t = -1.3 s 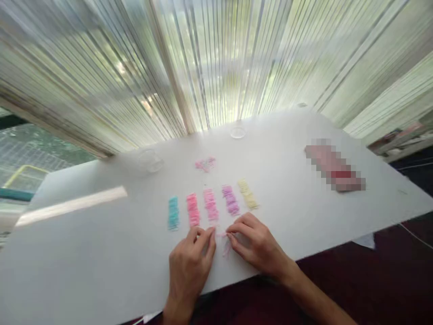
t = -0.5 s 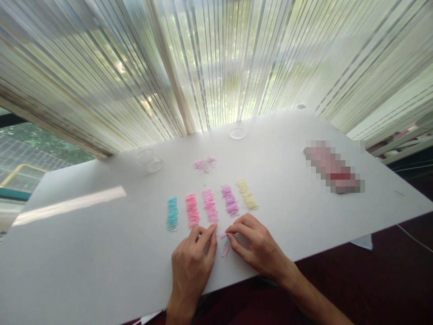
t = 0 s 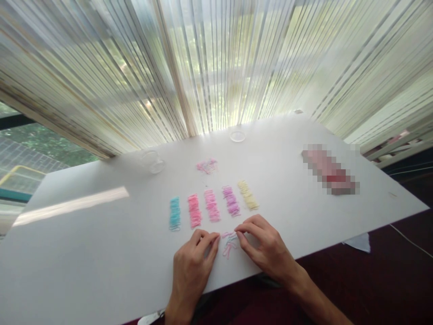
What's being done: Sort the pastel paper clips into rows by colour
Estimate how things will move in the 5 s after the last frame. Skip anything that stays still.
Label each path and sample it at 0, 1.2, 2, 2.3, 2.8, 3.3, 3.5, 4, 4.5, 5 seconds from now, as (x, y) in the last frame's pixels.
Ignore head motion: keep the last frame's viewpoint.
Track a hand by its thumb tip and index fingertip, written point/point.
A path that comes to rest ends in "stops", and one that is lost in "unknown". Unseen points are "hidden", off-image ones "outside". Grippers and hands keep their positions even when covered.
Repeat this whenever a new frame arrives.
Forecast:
light pink paper clip: (225, 235) (220, 234) (215, 225) stops
purple paper clip: hidden hidden hidden hidden (226, 229) (229, 224) (233, 217) stops
left hand: (216, 238)/(219, 237) (213, 238)/(218, 237) (209, 231)/(210, 225) (214, 236)/(217, 227) (216, 235)/(218, 226) (215, 234)/(218, 226) (214, 231)/(217, 225) (216, 234)/(219, 228) (219, 237)/(222, 238) (218, 238)/(222, 235)
right hand: (239, 232)/(235, 234) (225, 233)/(219, 227) (229, 230)/(225, 233) (229, 229)/(225, 233) (229, 229)/(226, 233) (233, 224)/(230, 228) (235, 218)/(232, 222) (235, 221)/(233, 224) (236, 228)/(233, 229) (240, 225)/(237, 227)

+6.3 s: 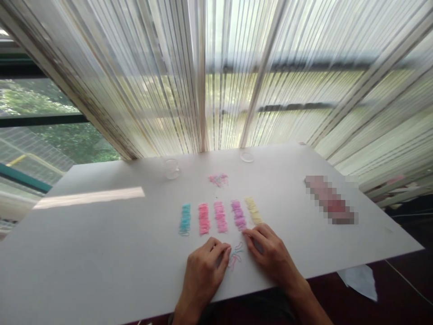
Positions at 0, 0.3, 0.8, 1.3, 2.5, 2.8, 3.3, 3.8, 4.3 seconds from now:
bright pink paper clip: (233, 265) (233, 265) (231, 262) (231, 261) (223, 256) (223, 258) (222, 257) (225, 254) (219, 255)
left hand: (227, 249)/(230, 251) (228, 251)/(232, 255) (227, 264)/(228, 266) (226, 263)/(228, 270) (218, 258)/(220, 261) (219, 259)/(222, 263) (217, 257)/(221, 260) stops
right hand: (248, 236)/(241, 235) (249, 238)/(244, 239) (248, 242)/(243, 245) (248, 242)/(243, 244) (238, 250)/(232, 248) (230, 258)/(221, 252) (230, 254)/(225, 255) stops

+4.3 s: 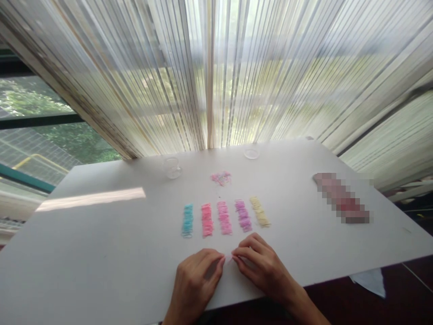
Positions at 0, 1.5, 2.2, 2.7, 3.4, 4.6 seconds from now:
bright pink paper clip: (224, 258) (208, 238) stops
light pink paper clip: hidden (232, 260) (232, 260) (229, 259) (230, 256) (227, 237)
left hand: (221, 259)/(225, 261) (207, 246)/(208, 239) (227, 263)/(226, 261) (223, 261)/(227, 263) (224, 259)/(226, 259) (225, 242)/(227, 237)
right hand: (236, 255)/(232, 258) (239, 252)/(234, 254) (257, 249)/(251, 251) (240, 258)/(232, 252) (239, 255)/(234, 257) (245, 245)/(240, 247)

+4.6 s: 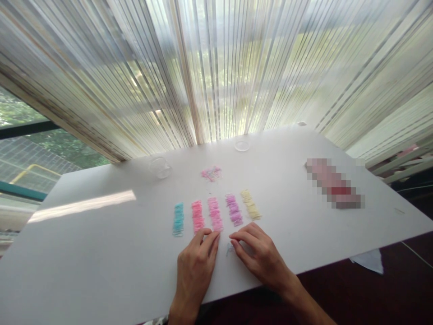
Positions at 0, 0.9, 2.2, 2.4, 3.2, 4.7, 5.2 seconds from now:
turquoise paper clip: hidden (229, 249) (223, 248) (206, 243) (178, 240) (179, 236) (179, 236)
left hand: (216, 237)/(219, 232) (225, 254)/(227, 256) (218, 251)/(222, 250) (202, 247)/(206, 245) (174, 246)/(175, 243) (227, 251)/(230, 254) (223, 254)/(228, 254)
right hand: (235, 239)/(230, 241) (243, 239)/(238, 241) (232, 246)/(226, 248) (231, 246)/(227, 245) (234, 244)/(228, 245) (242, 254)/(239, 253) (238, 248)/(234, 252)

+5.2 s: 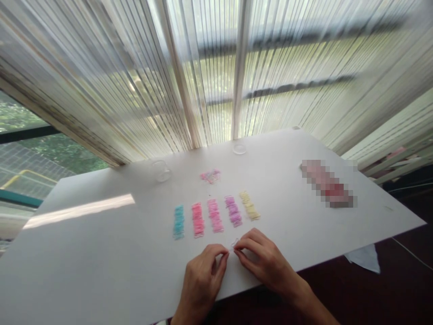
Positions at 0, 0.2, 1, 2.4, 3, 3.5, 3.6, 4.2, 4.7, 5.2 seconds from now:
purple paper clip: (231, 250) (229, 249) (228, 247) (235, 240) (238, 236) (239, 235) (238, 233) (239, 230) (238, 226) (238, 226)
left hand: (223, 255)/(228, 255) (221, 255)/(225, 254) (222, 251)/(223, 252) (226, 245)/(227, 241) (224, 246)/(226, 246) (225, 246)/(227, 248) (225, 246)/(227, 248) (226, 247)/(228, 248) (229, 248)/(230, 250) (228, 250)/(231, 253)
right hand: (238, 249)/(234, 252) (237, 248)/(233, 252) (237, 246)/(233, 249) (241, 238)/(237, 239) (244, 239)/(238, 242) (247, 238)/(240, 239) (247, 238)/(238, 236) (248, 237)/(238, 233) (248, 239)/(240, 237) (242, 243)/(238, 246)

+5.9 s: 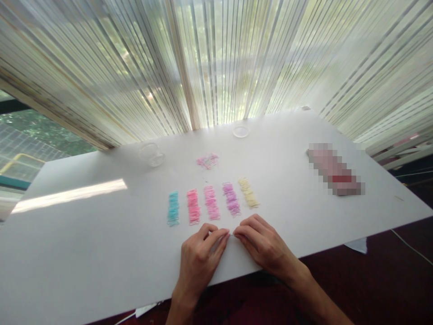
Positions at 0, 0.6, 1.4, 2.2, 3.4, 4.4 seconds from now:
light pink paper clip: (231, 233) (227, 241) (216, 223) (215, 219) stops
purple paper clip: hidden hidden hidden (226, 223) (236, 216) (234, 213)
left hand: (224, 235)/(228, 232) (221, 244)/(228, 243) (210, 226)/(212, 225) (218, 226)/(221, 227) (221, 240)/(222, 236) (222, 236)/(226, 238)
right hand: (239, 233)/(233, 237) (233, 241)/(227, 233) (223, 223)/(221, 228) (233, 222)/(228, 225) (243, 220)/(238, 220) (239, 219)/(231, 210)

